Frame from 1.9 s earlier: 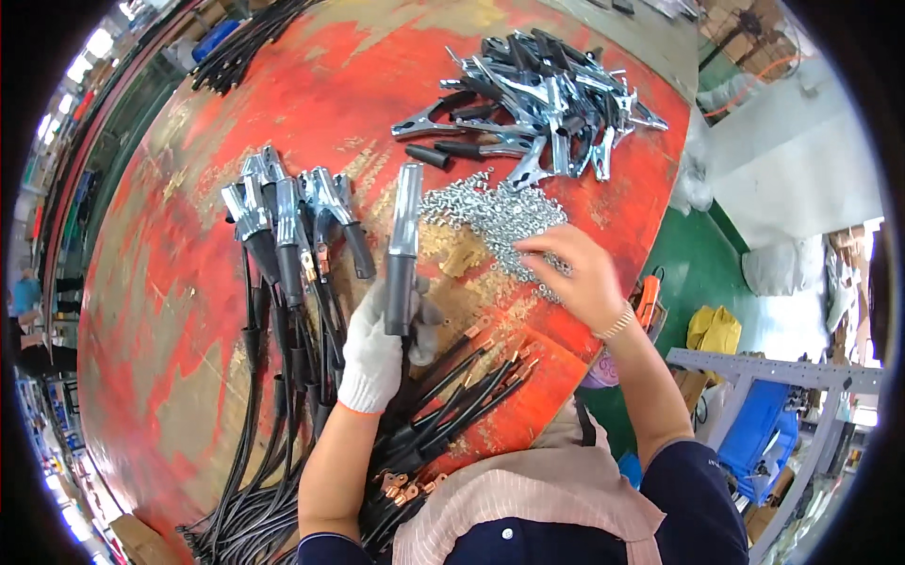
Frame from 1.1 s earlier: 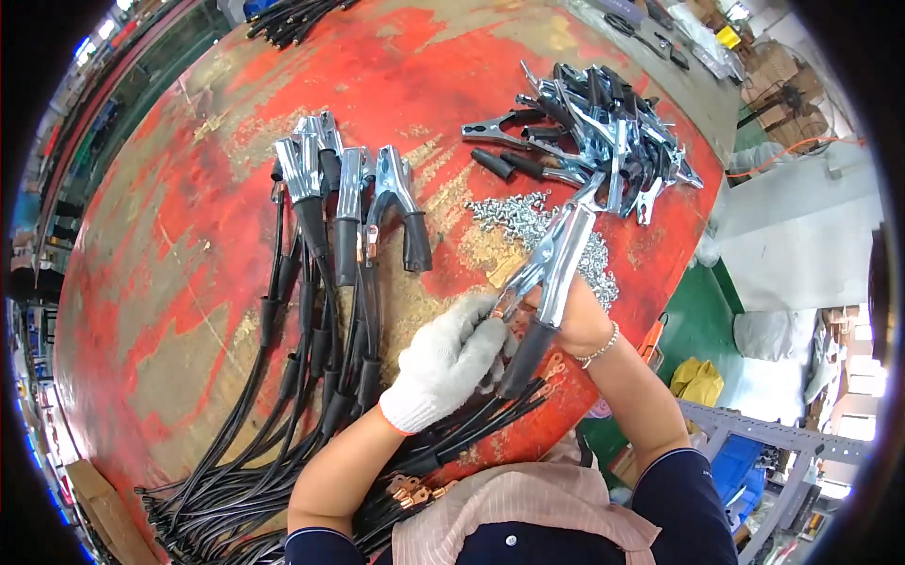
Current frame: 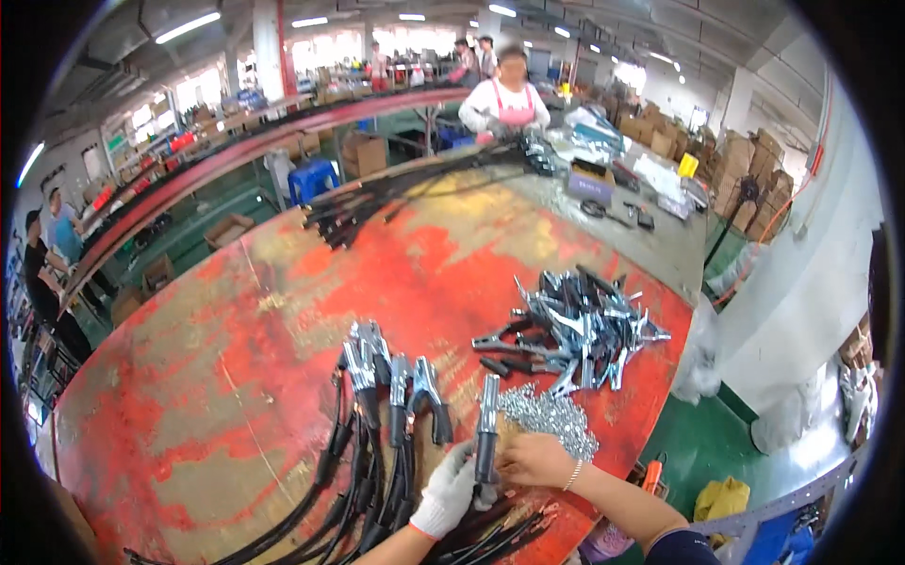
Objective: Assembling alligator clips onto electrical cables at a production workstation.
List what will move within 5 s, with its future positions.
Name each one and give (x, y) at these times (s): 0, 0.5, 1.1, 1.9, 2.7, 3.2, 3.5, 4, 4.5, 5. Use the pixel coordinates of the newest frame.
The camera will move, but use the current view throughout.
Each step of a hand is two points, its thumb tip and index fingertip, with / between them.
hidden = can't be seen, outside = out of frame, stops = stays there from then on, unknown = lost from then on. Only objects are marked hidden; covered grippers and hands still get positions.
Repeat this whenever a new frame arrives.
silver alligator clamp with black grip: (486, 428) (495, 425) (495, 426) (491, 427) (506, 428) (506, 428) (516, 424) (513, 415) (508, 411) (510, 421)
right hand: (506, 473)/(503, 463) (484, 450)/(490, 439) (486, 453)/(487, 439) (487, 452)/(494, 440) (486, 453)/(492, 443) (486, 454)/(487, 442) (492, 451)/(491, 442) (502, 441)/(505, 434) (496, 440)/(499, 434) (494, 451)/(501, 441)

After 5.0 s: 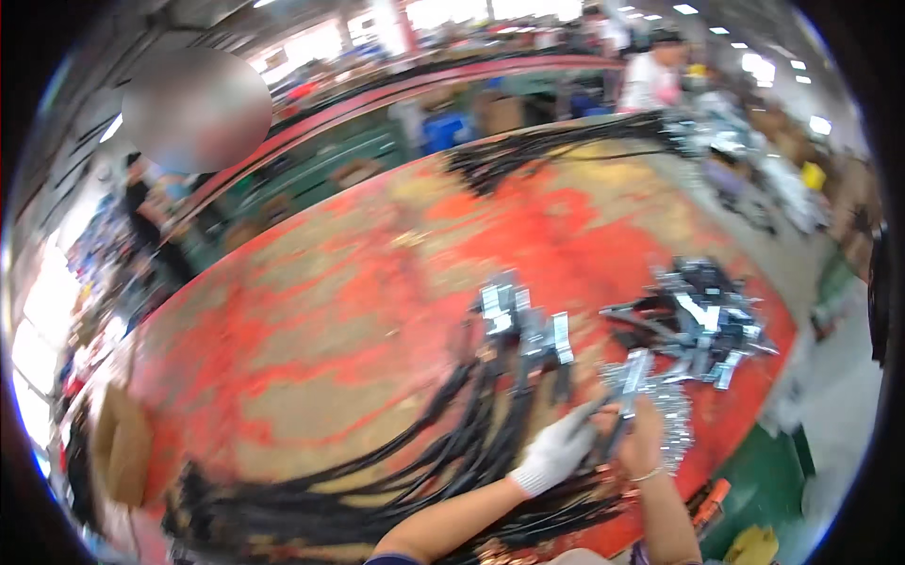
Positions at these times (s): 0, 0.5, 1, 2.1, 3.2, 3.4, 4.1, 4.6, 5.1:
silver alligator clamp with black grip: (629, 395) (609, 397) (607, 401) (582, 392) (633, 415) (647, 421) (661, 442) (595, 394) (641, 421)
left hand: (592, 429)/(596, 406) (585, 430)/(590, 415) (586, 430)/(599, 410) (590, 426)/(587, 422) (599, 437)/(605, 432) (608, 444)/(615, 434) (607, 453)/(612, 433) (586, 429)/(595, 419) (605, 444)/(608, 429)
right hand: (604, 422)/(613, 414) (598, 422)/(607, 406) (637, 400)/(622, 398) (708, 514)/(708, 509) (622, 382)/(630, 376) (624, 425)/(628, 407) (644, 432)/(633, 422) (636, 437)/(640, 432) (623, 438)/(631, 428)

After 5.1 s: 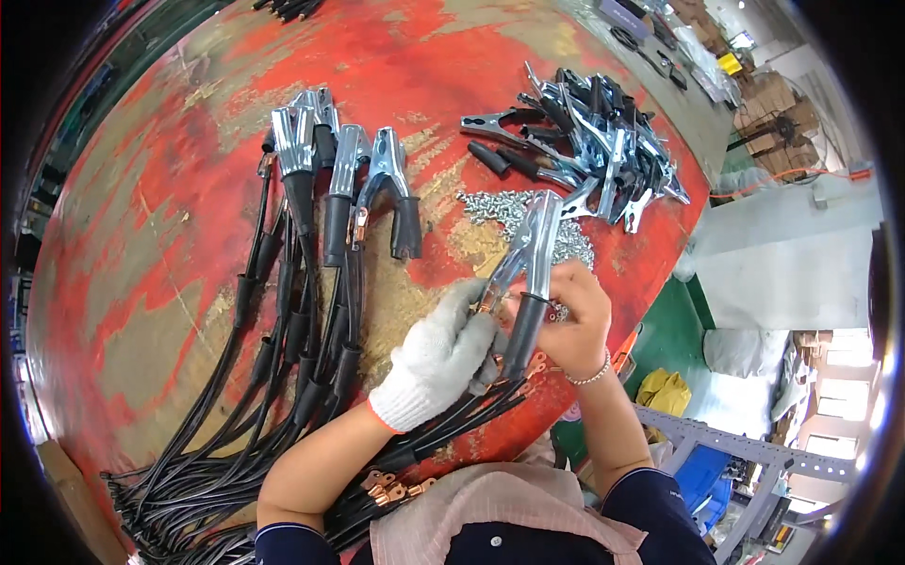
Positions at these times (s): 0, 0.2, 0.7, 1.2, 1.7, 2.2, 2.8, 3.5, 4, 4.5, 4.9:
silver alligator clamp with black grip: (532, 275) (536, 272) (539, 273) (534, 274) (532, 276) (529, 280) (355, 187) (383, 179) stops
silver alligator clamp with black grip: hidden hidden hidden hidden hidden hidden (631, 202) (684, 167) (640, 340) (646, 375) (632, 316)
left hand: (485, 319)/(486, 291) (484, 321)/(487, 293) (484, 322)/(487, 291) (480, 319)/(483, 288) (486, 322)/(484, 288) (480, 324)/(481, 294) (357, 273)/(329, 227) (453, 361)/(433, 349) (460, 340)/(434, 328) (466, 339)/(455, 334) (460, 330)/(448, 310)
right hand: (511, 304)/(521, 290) (498, 302)/(501, 287) (494, 308)/(503, 290) (493, 305)/(500, 282) (522, 325)/(531, 319) (499, 330)/(498, 297) (622, 214)/(633, 187) (667, 177)/(667, 165) (639, 322)/(638, 315) (652, 371)/(641, 358) (648, 317)/(630, 310)

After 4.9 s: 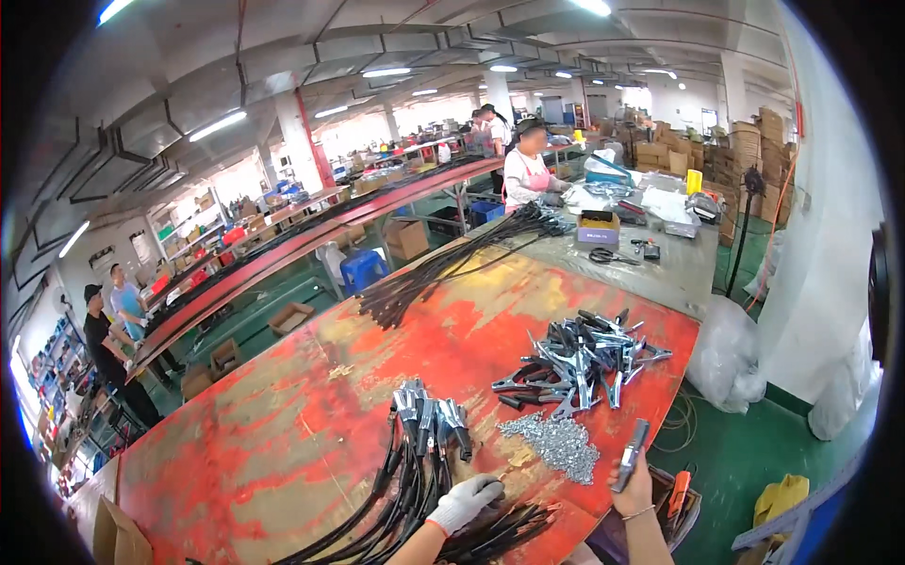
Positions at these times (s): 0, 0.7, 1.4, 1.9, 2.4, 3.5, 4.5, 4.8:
silver alligator clamp with black grip: (631, 455) (610, 464) (601, 450) (590, 477) (565, 485) (544, 469) (552, 465) (555, 468)
black cable with copper lug: hidden hidden hidden (489, 514) (493, 532) (495, 516) stops
left hand: (499, 487)/(496, 483) (503, 477)/(501, 477) (505, 480)/(507, 484) (516, 492)/(515, 500) (522, 499)/(520, 507) (517, 482)/(524, 483) stops
right hand: (644, 449)/(627, 451) (620, 461)/(611, 455) (607, 465)/(603, 453) (605, 463)/(599, 449) (568, 475)/(566, 462) (552, 431)/(546, 428) (518, 428)/(521, 424) (535, 464)/(536, 456)

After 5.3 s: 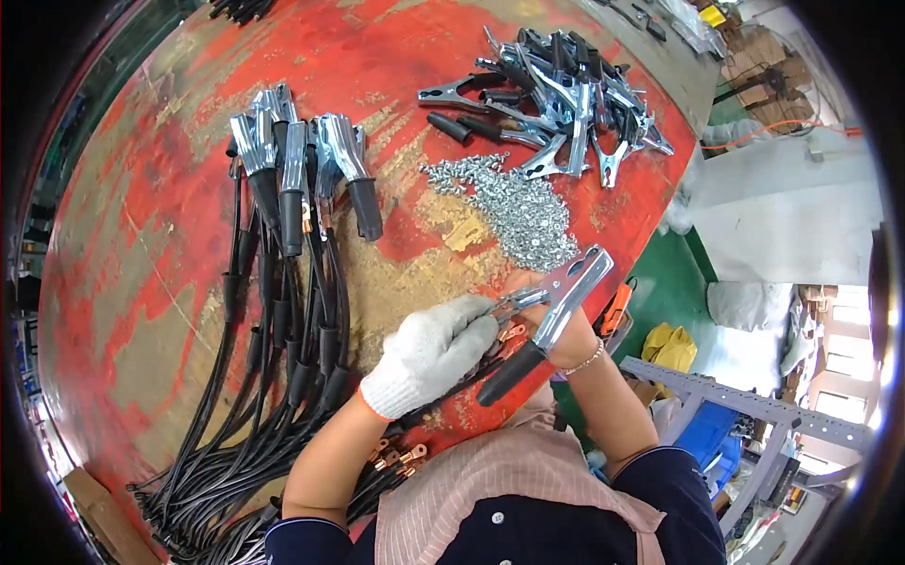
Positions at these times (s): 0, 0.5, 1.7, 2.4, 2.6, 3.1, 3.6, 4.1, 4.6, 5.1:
silver alligator clamp with black grip: (554, 314) (539, 283) (500, 247) (475, 243) (482, 240) (487, 248) (457, 206) (395, 185) (381, 171) (381, 171)
silver alligator clamp with black grip: hidden hidden hidden hidden hidden hidden hidden (564, 122) (609, 217) (557, 276)
black cable with copper lug: (438, 391) hidden (426, 367) (422, 365) (421, 365) (419, 363) (399, 291) (360, 302) (344, 300) (344, 300)
black cable with copper lug: hidden hidden hidden hidden hidden hidden hidden (420, 361) (427, 359) (377, 351)
left hand: (486, 326)/(487, 318) (461, 308)/(467, 274) (454, 294)/(463, 272) (445, 288)/(450, 266) (452, 288)/(457, 260) (446, 288)/(449, 259) (424, 273)/(402, 224) (355, 255)/(364, 223) (444, 327)/(433, 315) (436, 301)/(434, 316)
right hand: (512, 309)/(506, 297) (538, 274)/(534, 260) (469, 283)/(472, 269) (451, 283)/(461, 270) (459, 278)/(463, 263) (469, 296)/(476, 285) (540, 200)/(531, 175) (557, 145)/(559, 110) (645, 173)/(623, 175) (606, 248)/(581, 240)

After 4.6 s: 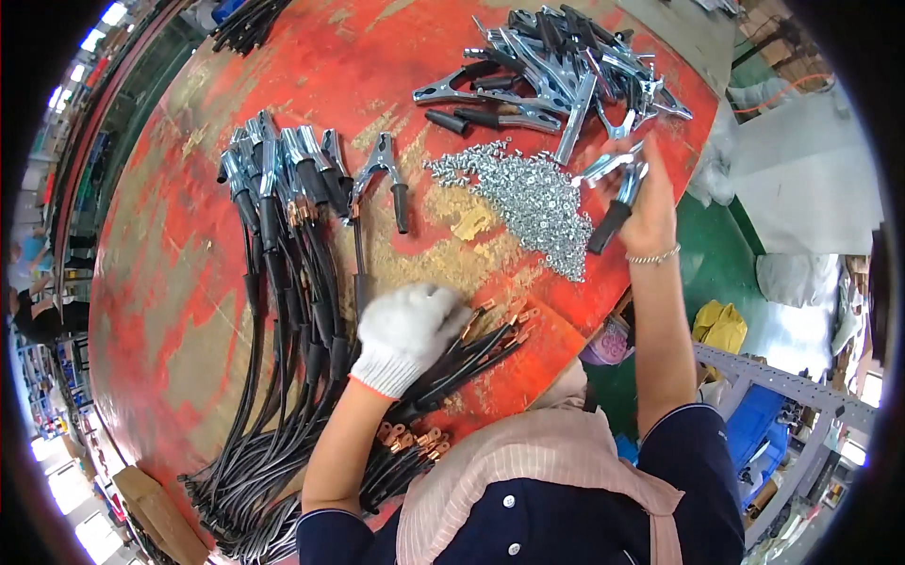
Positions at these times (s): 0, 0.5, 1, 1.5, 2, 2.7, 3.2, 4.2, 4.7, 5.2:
silver alligator clamp with black grip: (619, 191) (566, 257) (551, 284) (546, 283) (535, 278) (534, 261) (549, 277) (545, 276) (550, 287) (544, 290)
black cable with copper lug: (445, 346) (395, 340) (435, 372) (431, 374) (432, 372) (442, 364) (445, 374) (448, 369) (438, 374) (434, 378)
left hand: (459, 315)/(449, 303) (445, 290)/(449, 305) (482, 300)/(485, 315) (485, 300)/(483, 322) (488, 296)/(495, 293) (477, 285)/(486, 278) (486, 297)/(492, 289) (492, 296)/(499, 279) (487, 300)/(495, 288) (484, 305)/(492, 294)
right hand: (651, 140)/(627, 145) (615, 224)/(587, 218) (574, 262)/(569, 232) (569, 264)/(560, 234) (559, 248)/(545, 222) (475, 175)/(484, 166) (521, 273)/(514, 257) (527, 250)/(518, 256) (512, 273)/(507, 269) (523, 282)/(515, 276)

